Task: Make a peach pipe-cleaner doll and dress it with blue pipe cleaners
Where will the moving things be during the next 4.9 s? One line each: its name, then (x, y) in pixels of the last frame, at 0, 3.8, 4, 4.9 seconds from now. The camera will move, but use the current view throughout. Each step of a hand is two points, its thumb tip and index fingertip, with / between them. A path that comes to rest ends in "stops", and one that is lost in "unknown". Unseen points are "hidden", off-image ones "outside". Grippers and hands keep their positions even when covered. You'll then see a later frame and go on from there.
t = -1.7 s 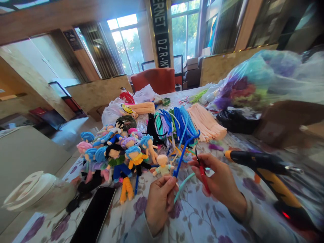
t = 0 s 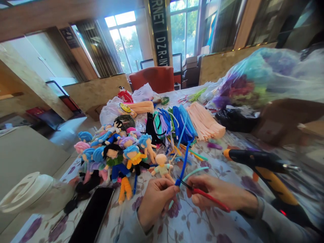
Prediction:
red-handled scissors: (201, 194) (215, 207) stops
long blue pipe cleaner: (185, 161) (183, 177) stops
bunch of short blue pipe-cleaner pieces: (178, 182) (180, 199) (180, 199) (167, 211)
left hand: (180, 186)/(176, 195) (124, 209)/(129, 196) (155, 194)/(160, 195) (165, 208)/(165, 219)

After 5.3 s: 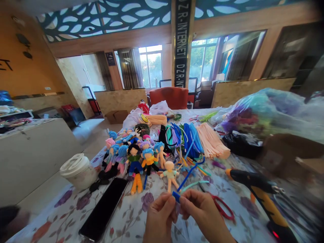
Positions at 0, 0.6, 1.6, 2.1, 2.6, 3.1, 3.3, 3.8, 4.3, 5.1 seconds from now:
red-handled scissors: (221, 207) (221, 207) (221, 207) (221, 207) (221, 207) (221, 207) (221, 207) (221, 207) (221, 207) (212, 204)
long blue pipe cleaner: (189, 173) (188, 175) (187, 160) (191, 164) (190, 166) (193, 164) (193, 168) (193, 168) (194, 168) (185, 165)
bunch of short blue pipe-cleaner pieces: (176, 196) (160, 193) (186, 190) (185, 187) (187, 188) (187, 189) (187, 190) (189, 192) (189, 191) (182, 185)
left hand: (176, 196)/(176, 203) (163, 192)/(163, 196) (189, 194)/(186, 198) (189, 189)/(188, 197) (191, 190)/(190, 195) (191, 191)/(191, 195) (191, 191)/(190, 195) (192, 193)/(193, 198) (193, 194)/(192, 197) (187, 188)/(185, 194)
right hand: (176, 197)/(182, 209) (189, 183)/(181, 184) (191, 183)/(183, 188) (185, 182)/(190, 192) (186, 185)/(191, 191) (186, 184)/(191, 192) (186, 182)/(191, 191) (186, 187)/(188, 192) (186, 182)/(190, 192) (210, 196)/(212, 197)

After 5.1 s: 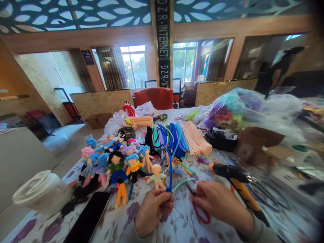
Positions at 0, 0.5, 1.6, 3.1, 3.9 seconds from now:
red-handled scissors: (198, 205) (192, 195) (188, 199) (186, 202) (189, 207)
long blue pipe cleaner: (171, 169) (172, 163) (178, 172) (177, 173) (175, 173)
bunch of short blue pipe-cleaner pieces: (169, 190) (167, 185) (171, 192) (158, 179) (160, 181)
left hand: (173, 193)/(172, 200) (172, 189)/(169, 193) (174, 197)/(173, 203) (162, 182)/(162, 187) (164, 183)/(164, 186)
right hand: (196, 196)/(199, 197) (194, 199)/(181, 182) (178, 204)/(177, 207) (188, 204)/(187, 203) (172, 177)/(168, 178)

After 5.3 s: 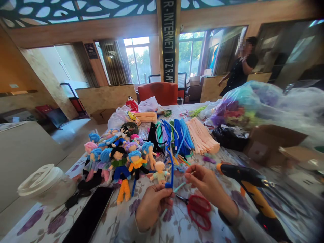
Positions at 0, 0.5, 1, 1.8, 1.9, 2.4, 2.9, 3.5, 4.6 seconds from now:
red-handled scissors: (195, 208) (193, 201) (193, 200) (191, 200) (190, 201) (194, 194) (200, 193) (212, 191) (212, 191)
long blue pipe cleaner: (173, 166) (173, 165) (173, 165) (179, 171) (181, 172) (178, 172) stops
bunch of short blue pipe-cleaner pieces: (168, 186) (167, 185) (166, 184) (169, 189) (169, 188) (167, 186) (168, 185) (173, 190) (174, 196)
right hand: (185, 178)/(186, 180) (199, 206)/(188, 196) (186, 207)/(184, 202) (181, 202)/(182, 203) (183, 201)/(183, 204) (188, 193)/(187, 192) (201, 188)/(196, 186) (175, 187)/(178, 194) (173, 190)/(175, 197)

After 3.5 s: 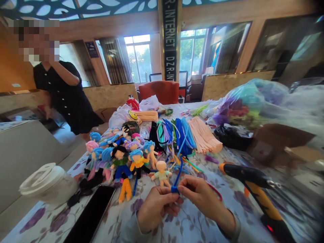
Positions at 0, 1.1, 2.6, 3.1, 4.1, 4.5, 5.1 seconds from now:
red-handled scissors: (216, 192) (216, 192) hidden hidden (206, 198) (196, 207) (193, 206)
long blue pipe cleaner: (180, 171) (180, 171) (176, 165) (176, 164) (176, 171) (180, 173) (182, 175)
left hand: (181, 196)/(181, 198) (184, 200)/(187, 204) (177, 195)/(178, 198) (181, 196)/(179, 202) (178, 194)/(176, 197) (179, 194)/(177, 204) (178, 197)/(177, 206)
right hand: (177, 187)/(180, 194) (175, 190)/(177, 197) (182, 184)/(176, 191) (181, 185)/(175, 193) (208, 202)/(195, 185) (188, 212)/(187, 206) (183, 206)/(186, 206)

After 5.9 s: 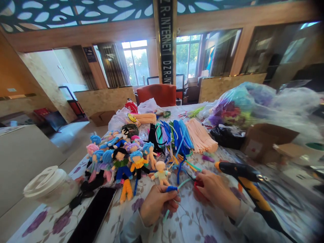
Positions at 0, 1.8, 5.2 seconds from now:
black smartphone: (93, 215) (93, 215) (143, 205)
left hand: (180, 191)/(179, 194) (173, 176)/(179, 183) (116, 207)/(132, 190)
right hand: (201, 185)/(199, 186) (231, 231)/(224, 226) outside/(140, 198)

